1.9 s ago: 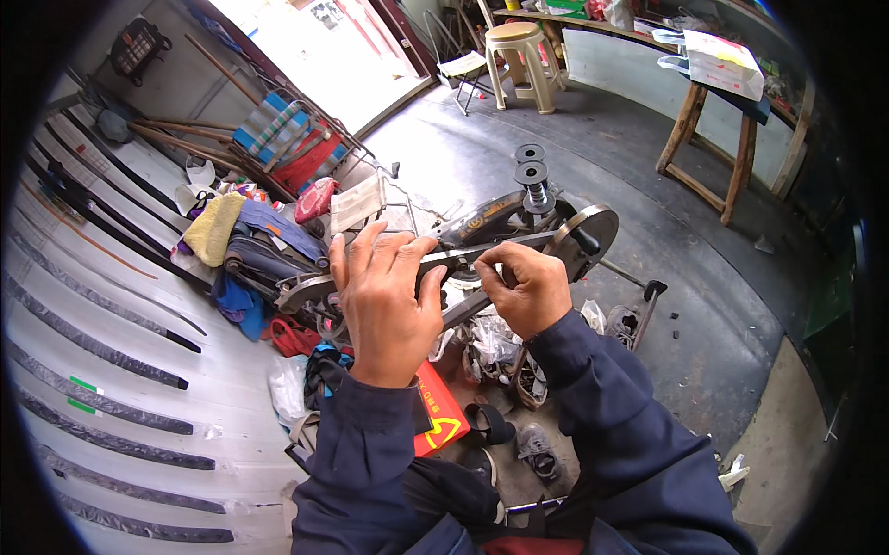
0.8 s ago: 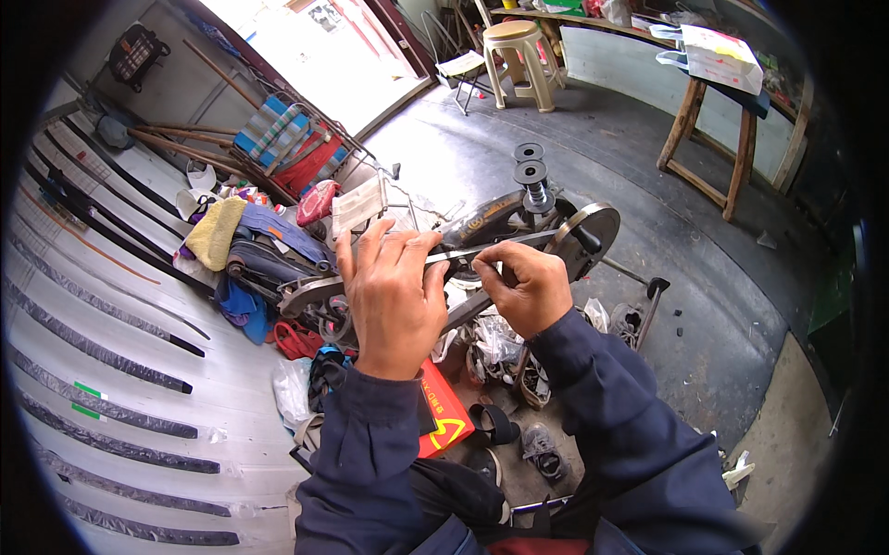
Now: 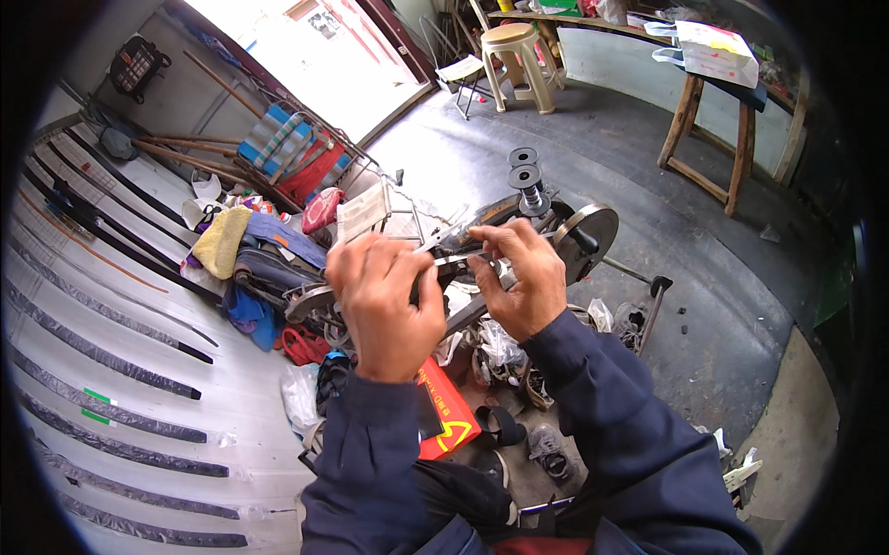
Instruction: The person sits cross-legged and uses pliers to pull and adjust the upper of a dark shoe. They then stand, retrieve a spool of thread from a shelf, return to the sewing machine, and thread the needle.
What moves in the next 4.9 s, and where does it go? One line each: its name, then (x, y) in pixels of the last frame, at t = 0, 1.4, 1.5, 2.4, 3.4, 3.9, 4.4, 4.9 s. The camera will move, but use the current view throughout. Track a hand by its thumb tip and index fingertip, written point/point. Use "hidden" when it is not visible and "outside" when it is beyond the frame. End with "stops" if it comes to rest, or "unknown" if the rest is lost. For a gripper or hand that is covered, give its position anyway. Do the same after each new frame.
thin sewing thread: (456, 253) (442, 385) (449, 378) (441, 333) (395, 301) (396, 304) (425, 299) (420, 300)
left hand: (427, 270)/(428, 264) (428, 390)/(436, 376) (433, 375)/(441, 357) (425, 342)/(429, 343) (375, 322)/(386, 317) (385, 325)/(393, 329) (414, 310)/(428, 315) (406, 306)/(417, 311)
right hand: (479, 261)/(480, 234) (458, 398)/(451, 392) (460, 399)/(453, 393) (461, 328)/(456, 320) (411, 289)/(413, 285) (403, 285)/(406, 288) (430, 289)/(430, 293) (432, 292)/(433, 294)

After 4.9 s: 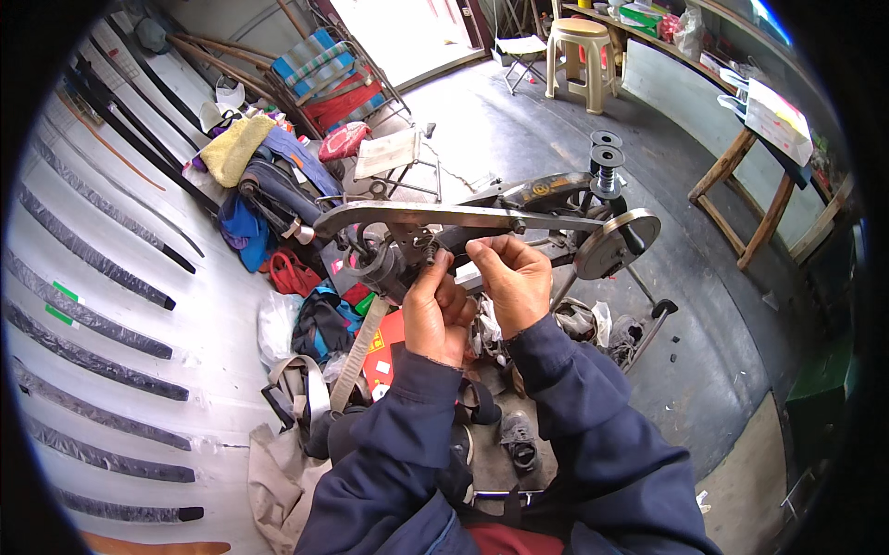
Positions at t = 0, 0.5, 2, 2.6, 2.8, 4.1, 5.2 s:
thin sewing thread: (456, 250) (438, 258) (453, 233) (393, 288) (386, 305) (384, 372) (414, 337)
left hand: (439, 252)/(448, 261) (406, 269)/(416, 267) (428, 243)/(439, 218) (324, 339)/(333, 331) (321, 358)/(326, 345) (381, 377)/(379, 375) (401, 336)/(398, 347)
right hand: (473, 244)/(471, 247) (467, 248)/(464, 251) (470, 239)/(466, 240) (472, 236)/(463, 243) (461, 261)/(451, 276) (384, 378)/(384, 373) (421, 339)/(425, 339)

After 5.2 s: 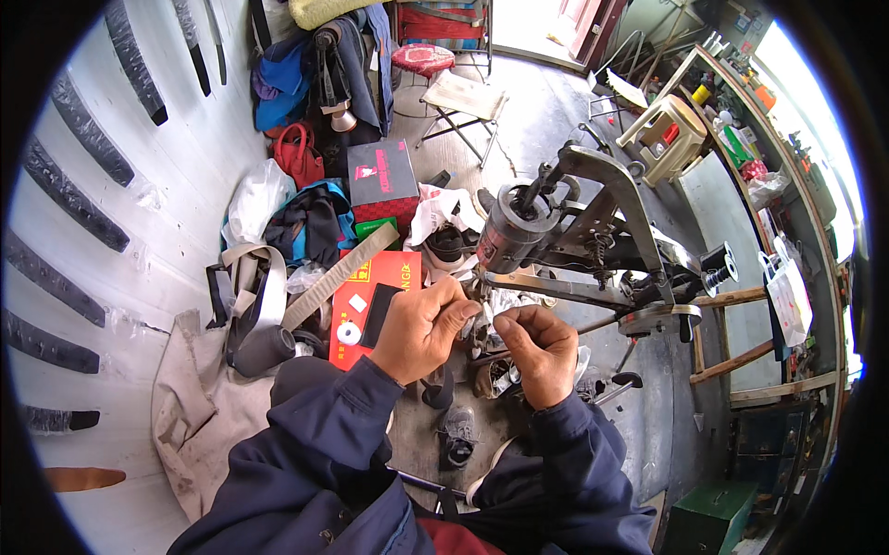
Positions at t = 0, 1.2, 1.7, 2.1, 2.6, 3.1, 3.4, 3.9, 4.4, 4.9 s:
thin sewing thread: (488, 312) (493, 287) (489, 279) (487, 282) (492, 281) (492, 277) (497, 274) (504, 264) (494, 255) (481, 199)
left hand: (475, 304)/(457, 313) (444, 290)/(446, 284) (446, 292)/(447, 285) (446, 293)/(447, 286) (450, 290)/(446, 288) (453, 290)/(452, 285) (457, 283)/(456, 274) (489, 262)/(479, 244) (456, 224)/(458, 227) (381, 76)/(396, 88)
right hand: (498, 320)/(495, 319) (537, 288)/(530, 285) (529, 276)/(524, 275) (526, 283)/(523, 281) (537, 280)/(534, 281) (533, 268)/(525, 266) (543, 270)/(544, 262) (526, 264)/(535, 264) (520, 276)/(528, 271) (535, 322)/(537, 308)

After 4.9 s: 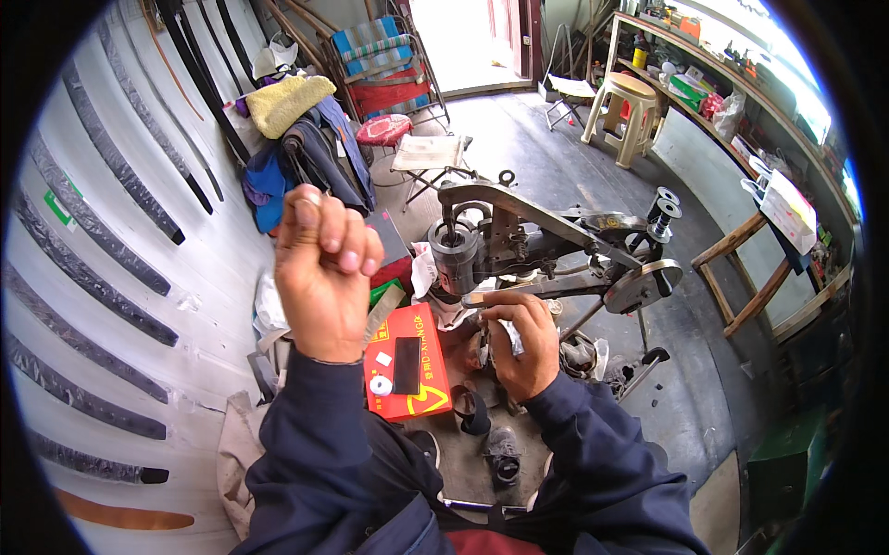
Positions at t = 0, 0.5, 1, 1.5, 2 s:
thin sewing thread: (382, 247) (365, 219) (343, 239) (355, 244) (359, 244)
left hand: (303, 201)/(314, 204) (257, 141)/(276, 138) (212, 180)/(229, 185) (217, 198)/(236, 192) (246, 203)/(266, 196)
right hand: (499, 323)/(493, 311) (523, 313)/(520, 304) (515, 317)/(509, 306) (492, 292)/(487, 271) (515, 261)/(508, 260)

